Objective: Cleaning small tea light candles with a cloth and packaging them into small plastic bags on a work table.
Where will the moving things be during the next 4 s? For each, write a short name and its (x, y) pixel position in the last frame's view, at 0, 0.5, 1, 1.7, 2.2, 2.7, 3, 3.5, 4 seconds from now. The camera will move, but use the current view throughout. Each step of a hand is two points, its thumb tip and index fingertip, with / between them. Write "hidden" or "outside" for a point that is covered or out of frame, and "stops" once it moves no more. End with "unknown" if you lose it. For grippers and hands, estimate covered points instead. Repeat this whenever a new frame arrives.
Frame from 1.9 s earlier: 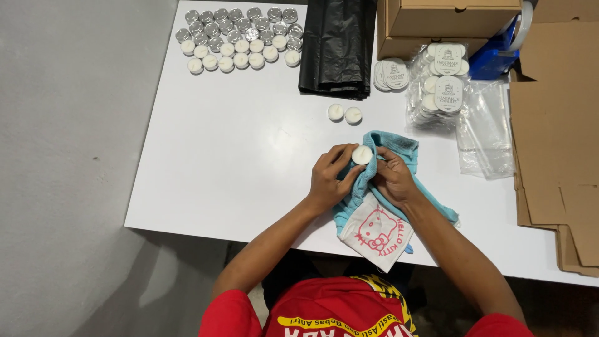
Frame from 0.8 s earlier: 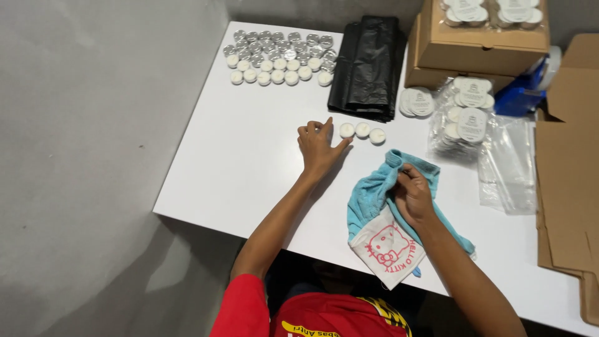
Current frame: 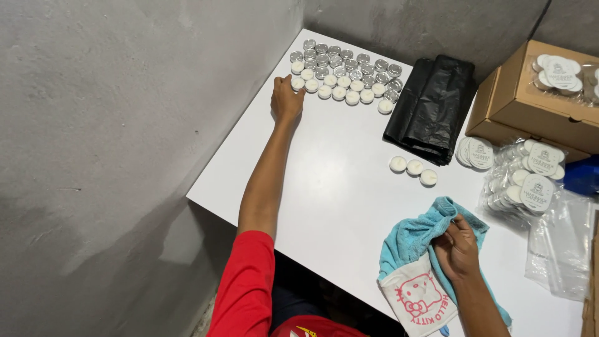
white tea light candle: (298, 83) (383, 156) (439, 213) (439, 215) (433, 215) stops
left hand: (302, 89)/(289, 76) (384, 169)/(381, 147) (438, 224)/(441, 201) (439, 225)/(438, 203) (433, 225)/(433, 204) (434, 229)/(435, 206) (432, 228)/(435, 205) (434, 232)/(436, 208) (430, 228)/(437, 204)
right hand: (445, 223)/(449, 218) (439, 222)/(440, 216) (439, 223)/(442, 211) (438, 225)/(439, 209) (431, 225)/(432, 213) (434, 226)/(432, 215) (435, 226)/(432, 220) (438, 227)/(435, 226) (431, 229)/(434, 213)

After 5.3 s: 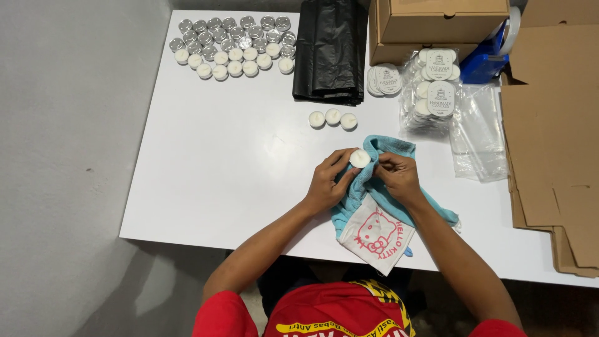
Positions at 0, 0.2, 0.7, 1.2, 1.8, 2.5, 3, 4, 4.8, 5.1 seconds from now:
right hand: (371, 166)/(370, 160) (364, 167)/(361, 151) (368, 162)/(365, 157) (366, 169)/(365, 153) (371, 162)/(369, 149) (373, 164)/(373, 162) (365, 168)/(361, 154) (374, 165)/(370, 153) (371, 169)/(373, 159) (366, 168)/(367, 155)

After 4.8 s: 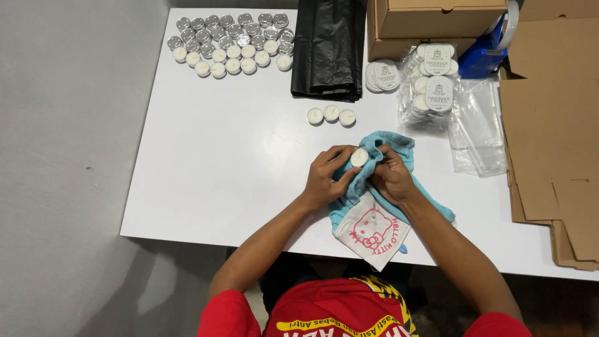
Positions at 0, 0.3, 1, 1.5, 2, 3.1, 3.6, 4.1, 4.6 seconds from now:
blue Hello Kitty cloth: (372, 201) (372, 201) (370, 196) (378, 195) (436, 199) (587, 198) stops
white tea light candle: (359, 157) (357, 155) (298, 119) stops
left hand: (361, 166)/(358, 146) (358, 163)/(353, 147) (301, 127)/(290, 117) (288, 121)/(276, 108) (286, 123)/(284, 113) (369, 156)/(377, 146) (442, 173)/(448, 163) (456, 167)/(459, 158) (467, 160)/(477, 147)
right hand: (370, 165)/(372, 155) (365, 164)/(366, 151) (370, 151)/(366, 142) (341, 219)/(359, 159) (437, 201)/(455, 188) (468, 177)/(484, 175) (481, 166)/(487, 165) (486, 166)/(492, 164) (478, 161)/(494, 158)

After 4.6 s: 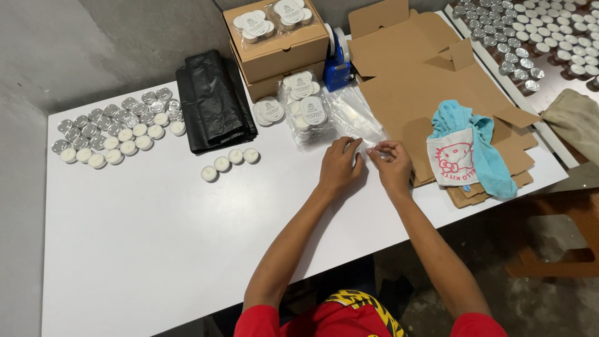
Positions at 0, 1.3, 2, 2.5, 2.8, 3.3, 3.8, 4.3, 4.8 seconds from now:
white tea light candle: (251, 155) (251, 155) (251, 155) (251, 155) (251, 155) (251, 155) (251, 155) (263, 146) (255, 165)
small clear plastic bag: (358, 122) (391, 157) (338, 194) (273, 193) (247, 195) (247, 190) (236, 193) (234, 193) (239, 192)
left hand: (358, 153)/(360, 141) (351, 157)/(355, 141) (294, 182)/(307, 166) (234, 189)/(250, 181) (228, 190)/(231, 183) (231, 190)/(233, 183) (219, 190)/(225, 187) stops
right hand: (369, 151)/(380, 144) (413, 163)/(425, 161) (344, 169)/(343, 160) (278, 163)/(274, 158) (266, 171)/(264, 159) (262, 175)/(267, 172) (267, 160)/(269, 149) (264, 155)/(267, 141) (259, 175)/(254, 157)

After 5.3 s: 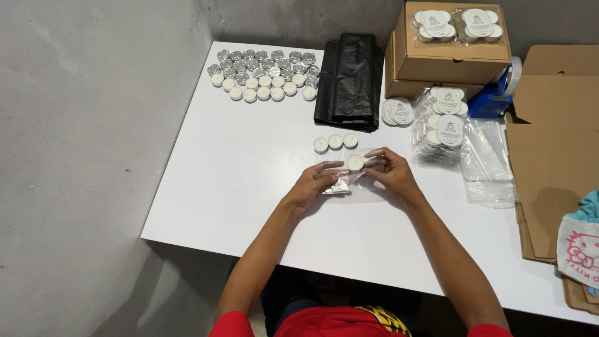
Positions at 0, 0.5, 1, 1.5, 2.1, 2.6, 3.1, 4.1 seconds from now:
white tea light candle: (356, 163) (345, 165) (338, 164) (339, 163) (336, 161) (307, 143) (309, 146) (329, 157)
white tea light candle: (350, 140) (350, 140) (350, 140) (350, 140) (350, 140) (350, 140) (375, 131) (344, 166)
small clear plastic bag: (356, 176) (354, 179) (354, 181) (356, 180) (355, 182) (329, 157) (333, 159) (348, 175)
left hand: (335, 178)/(341, 164) (337, 183)/(343, 168) (341, 181)/(346, 166) (335, 169)/(343, 164) (333, 168)/(338, 161) (304, 152)/(310, 143) (305, 154)/(313, 146) (324, 165)/(329, 158)
right hand: (363, 173)/(365, 156) (362, 176)/(356, 166) (364, 174)/(356, 173) (371, 180)/(353, 169) (371, 170)/(359, 160) (356, 153)/(365, 138) (376, 142)/(382, 126) (359, 174)/(351, 158)

